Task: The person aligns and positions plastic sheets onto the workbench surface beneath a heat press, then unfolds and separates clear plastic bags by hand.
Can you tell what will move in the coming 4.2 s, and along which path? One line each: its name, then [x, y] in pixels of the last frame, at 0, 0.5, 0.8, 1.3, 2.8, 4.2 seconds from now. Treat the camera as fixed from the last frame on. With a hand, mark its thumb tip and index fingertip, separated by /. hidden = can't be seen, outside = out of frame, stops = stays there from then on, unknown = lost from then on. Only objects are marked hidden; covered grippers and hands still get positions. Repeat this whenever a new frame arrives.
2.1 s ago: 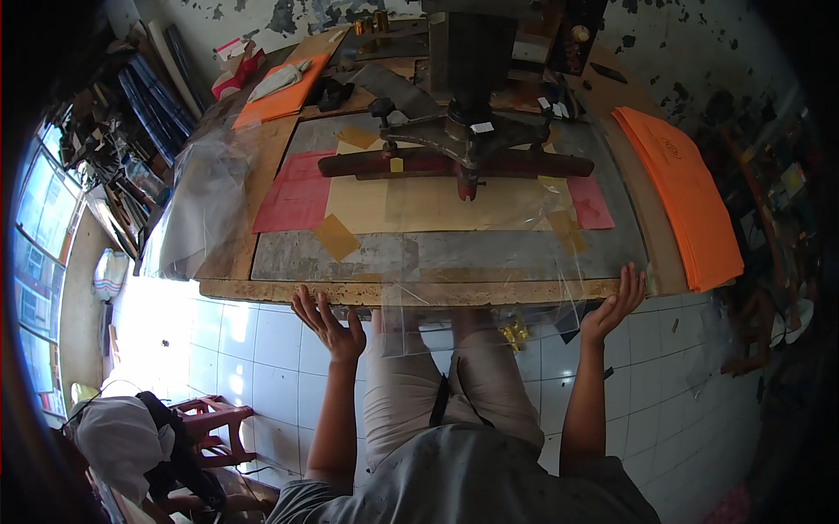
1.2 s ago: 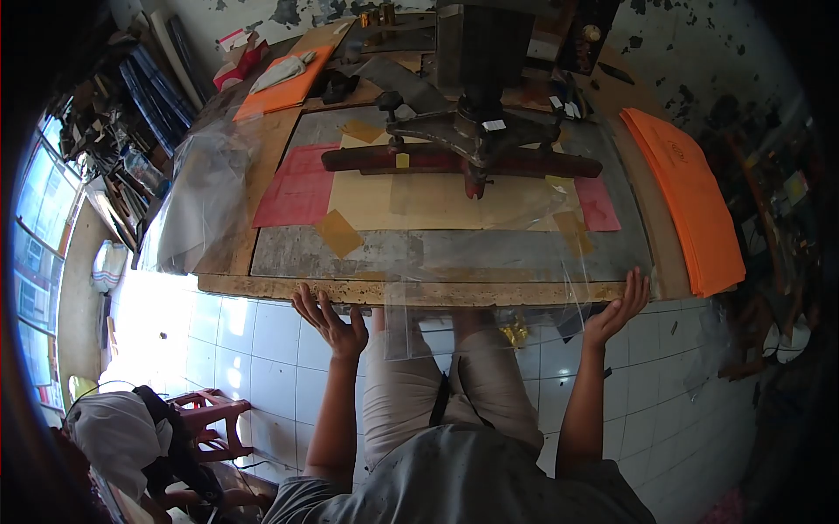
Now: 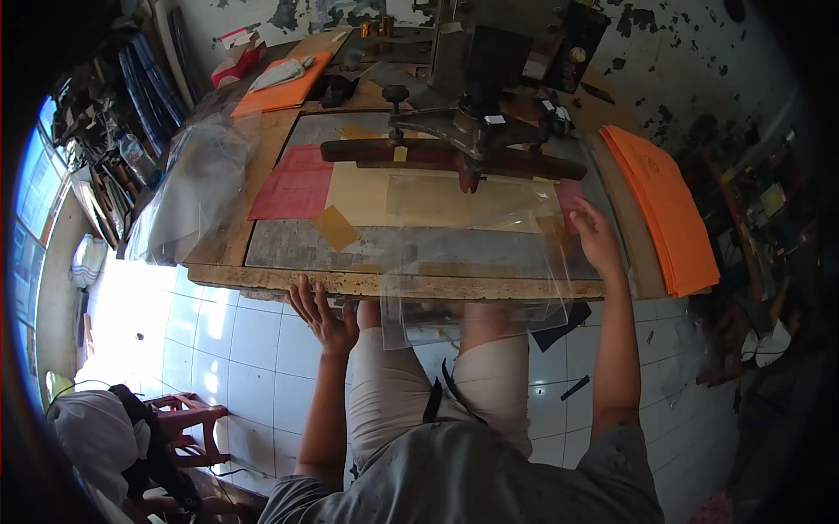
clear plastic sleeve: [475, 262] [463, 275] [491, 301] [456, 306] [431, 325] [403, 352]
left hand: [345, 302]/[316, 280] [340, 307]/[317, 282] [367, 275]/[348, 242] [360, 284]/[330, 247] [440, 378]/[428, 346] [429, 364]/[432, 350]
right hand: [574, 212]/[573, 201] [567, 225]/[564, 217] [602, 259]/[600, 247] [593, 255]/[588, 236] [508, 290]/[508, 271] [479, 341]/[477, 293]

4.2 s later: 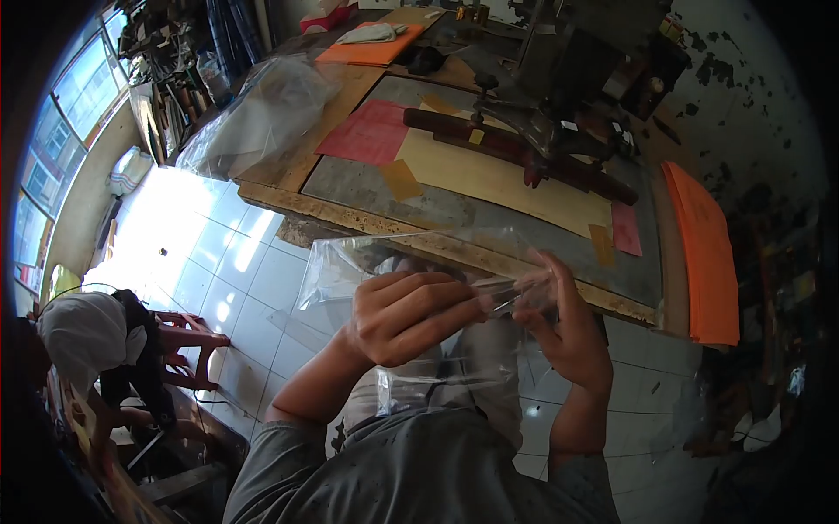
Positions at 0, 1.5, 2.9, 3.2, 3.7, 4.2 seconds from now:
clear plastic sleeve: [439, 308] [459, 331] [519, 277] stops
left hand: [471, 313]/[481, 296] [490, 294]/[481, 286] [458, 218]/[458, 200] [454, 215]/[457, 205] [450, 210]/[455, 205] [450, 207]/[457, 202]
right hand: [517, 310]/[526, 266] [525, 280]/[530, 274] [611, 243]/[604, 243] stops

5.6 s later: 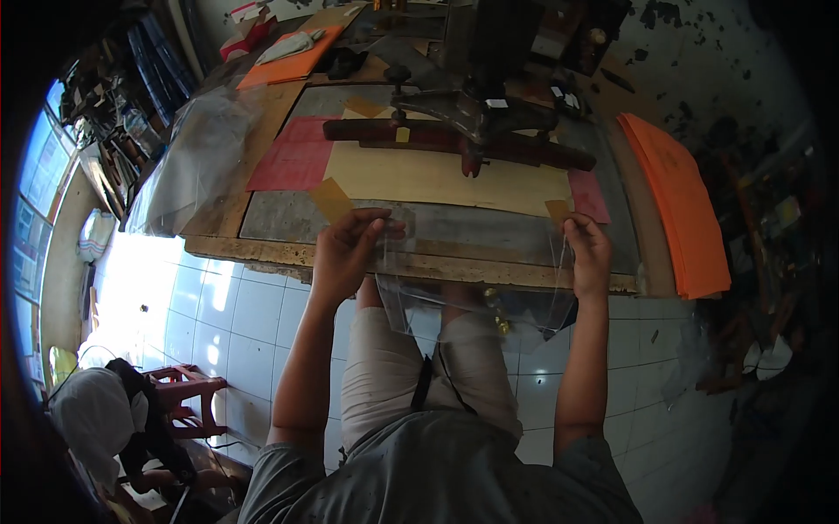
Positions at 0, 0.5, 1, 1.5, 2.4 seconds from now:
left hand: [380, 223]/[388, 215] [372, 219]/[378, 211] [370, 220]/[376, 210] [368, 219]/[374, 210] [366, 214]/[376, 198]
right hand: [568, 223]/[563, 218] [555, 235]/[559, 231] [559, 231]/[558, 230] [568, 223]/[559, 224] [596, 219]/[582, 220]

